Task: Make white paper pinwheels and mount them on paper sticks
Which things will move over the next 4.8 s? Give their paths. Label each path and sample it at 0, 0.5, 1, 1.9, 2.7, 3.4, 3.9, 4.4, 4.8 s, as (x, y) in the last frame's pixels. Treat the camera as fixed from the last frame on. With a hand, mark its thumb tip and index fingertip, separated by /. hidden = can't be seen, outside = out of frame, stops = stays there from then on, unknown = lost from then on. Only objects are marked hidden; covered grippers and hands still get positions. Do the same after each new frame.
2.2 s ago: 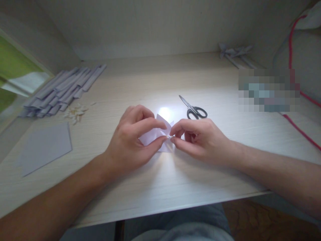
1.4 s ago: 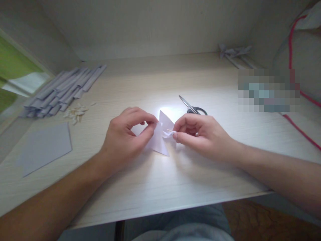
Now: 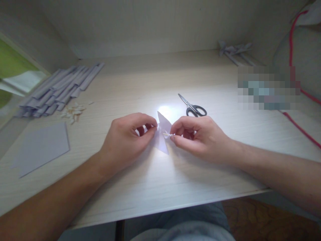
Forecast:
left hand: (152, 130)/(158, 129) (156, 133)/(162, 134) (152, 121)/(153, 112) (157, 130)/(162, 128) (163, 138)/(167, 136) (162, 139)/(167, 138) (158, 138)/(167, 137) stops

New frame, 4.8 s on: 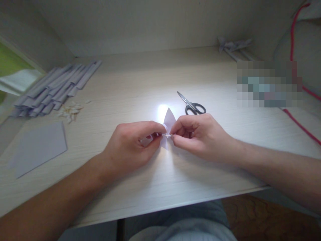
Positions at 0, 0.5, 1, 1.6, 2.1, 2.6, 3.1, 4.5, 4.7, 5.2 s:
white paper pinwheel: (167, 133) (167, 130) (165, 129) (165, 127) (165, 125) (166, 124) (165, 124) (161, 132) (162, 129) (161, 123)
left hand: (157, 137)/(166, 136) (157, 139)/(166, 138) (162, 136)/(161, 129) (159, 133)/(162, 131) (155, 134)/(162, 134) (159, 137)/(161, 138) (162, 135)/(162, 137) (156, 128)/(160, 122) (154, 122)/(141, 124) (153, 124)/(141, 122)
right hand: (173, 139)/(171, 140) (175, 137)/(170, 139) (172, 136)/(169, 138) (170, 134)/(168, 134) (171, 133)/(169, 133) (172, 136)/(171, 136) (172, 137)/(172, 136) (175, 137)/(172, 138) (175, 132)/(173, 132) (174, 126)/(175, 124)

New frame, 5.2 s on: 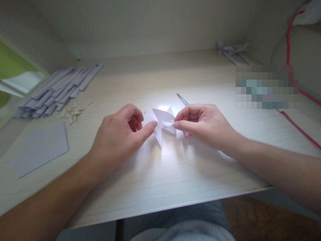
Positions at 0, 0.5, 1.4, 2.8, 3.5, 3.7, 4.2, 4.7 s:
white paper pinwheel: (161, 124) (164, 124) (164, 130) stops
left hand: (153, 125)/(142, 123) (149, 128)/(156, 128) (158, 131)/(167, 133) (159, 134)/(163, 137) (163, 137)/(166, 136) stops
right hand: (174, 127)/(175, 125) (174, 131)/(174, 129) (175, 139)/(171, 140) stops

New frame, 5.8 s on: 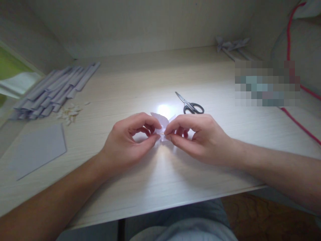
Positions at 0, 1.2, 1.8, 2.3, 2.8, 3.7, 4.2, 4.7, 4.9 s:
left hand: (160, 136)/(164, 134) (158, 135)/(155, 138) (155, 133)/(159, 133) (155, 132)/(158, 132) (158, 134)/(158, 132) (150, 126)/(156, 123) (154, 128)/(161, 130) (157, 130)/(162, 129) (157, 131)/(163, 128)
right hand: (172, 136)/(166, 137) (172, 132)/(165, 135) (171, 132)/(165, 134) (171, 130)/(164, 131) (170, 130)/(164, 132) (171, 130)/(165, 131) (171, 129)/(165, 130) stops

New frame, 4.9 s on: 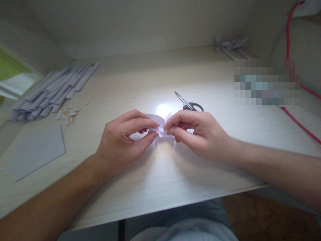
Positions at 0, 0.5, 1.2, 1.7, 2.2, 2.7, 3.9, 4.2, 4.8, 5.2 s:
left hand: (157, 132)/(162, 129) (155, 130)/(162, 130) (155, 130)/(161, 130) (156, 131)/(163, 132) (156, 133)/(161, 135) (154, 134)/(162, 135) (158, 132)/(163, 134) (157, 133)/(165, 133) (155, 130)/(154, 123) (157, 129)/(157, 133)
right hand: (173, 131)/(165, 132) (173, 131)/(164, 132) (174, 131)/(164, 131) (174, 133)/(166, 134) (173, 139)/(162, 139) (175, 132)/(165, 135) (169, 132)/(164, 134) (168, 133)/(165, 134) (168, 133)/(166, 133) (167, 131)/(167, 129)

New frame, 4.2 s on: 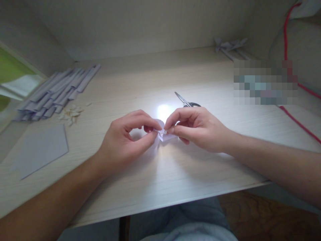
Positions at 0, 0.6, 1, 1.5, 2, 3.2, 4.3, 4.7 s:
white paper pinwheel: (161, 133) (160, 129) (160, 127) (158, 123) (159, 128) (160, 128) (164, 118) (167, 119)
left hand: (158, 132)/(165, 131) (156, 128)/(155, 121) (158, 127)/(157, 131) (153, 128)/(158, 123) (155, 129)/(159, 127) (158, 133)/(161, 131) (154, 126)/(153, 115) (156, 124)/(156, 117)
right hand: (169, 131)/(166, 132) (168, 132)/(166, 131) (168, 129)/(168, 127) (167, 129)/(168, 126) (166, 129)/(167, 125) (169, 132)/(165, 133) (174, 119)/(175, 115) (174, 122)/(174, 118)

